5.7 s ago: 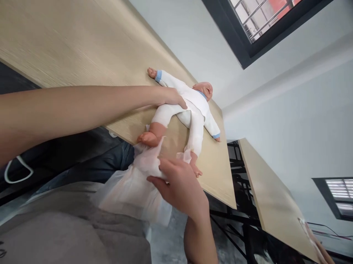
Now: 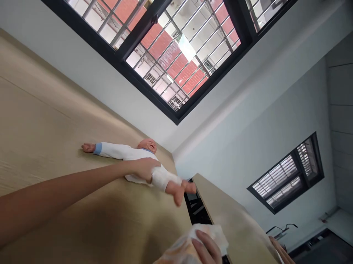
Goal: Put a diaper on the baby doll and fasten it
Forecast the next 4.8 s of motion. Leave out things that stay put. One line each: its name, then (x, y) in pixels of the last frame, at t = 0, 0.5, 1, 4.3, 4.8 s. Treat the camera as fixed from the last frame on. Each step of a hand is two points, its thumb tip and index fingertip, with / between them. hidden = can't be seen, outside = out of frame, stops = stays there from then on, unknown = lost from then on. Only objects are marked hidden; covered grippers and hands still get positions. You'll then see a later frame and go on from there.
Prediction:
white printed diaper: hidden (140, 224) (142, 229) hidden (130, 201)
left hand: (150, 183)/(157, 174) (154, 168)/(154, 161) (152, 170)/(153, 161) unknown

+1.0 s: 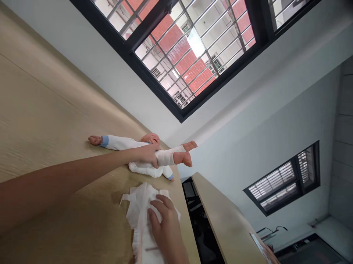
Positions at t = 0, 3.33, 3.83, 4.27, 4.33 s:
baby doll in white suit: (145, 155) hidden (152, 157) (148, 157) (148, 157)
white printed diaper: (147, 224) hidden (135, 196) (124, 199) (124, 199)

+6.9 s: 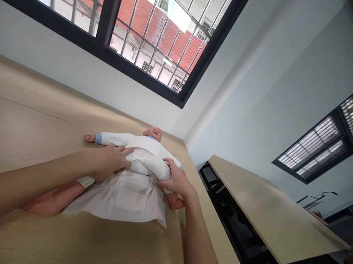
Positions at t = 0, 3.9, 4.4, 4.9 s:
baby doll in white suit: (142, 152) (148, 161) stops
white printed diaper: (127, 197) (145, 173) (146, 175) (147, 177)
left hand: (101, 174)/(117, 170) (139, 158)/(134, 160) (147, 148)/(151, 153) (160, 170)/(162, 167)

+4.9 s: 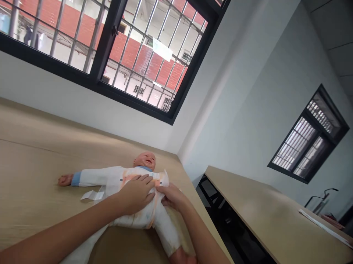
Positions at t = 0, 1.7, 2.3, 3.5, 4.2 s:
white printed diaper: (138, 202) (135, 204) (135, 203) (133, 210) (132, 210)
right hand: (154, 186)/(153, 189) (157, 204)/(155, 198) (162, 199)/(163, 201) (167, 194)/(170, 197) (167, 197)/(172, 199)

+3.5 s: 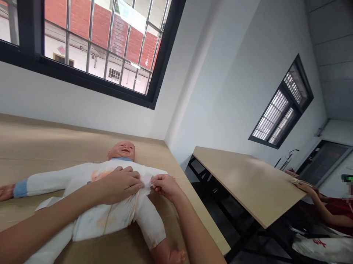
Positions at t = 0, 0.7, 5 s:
right hand: (148, 181)/(153, 183) (150, 183)/(156, 185) (76, 188)/(73, 191)

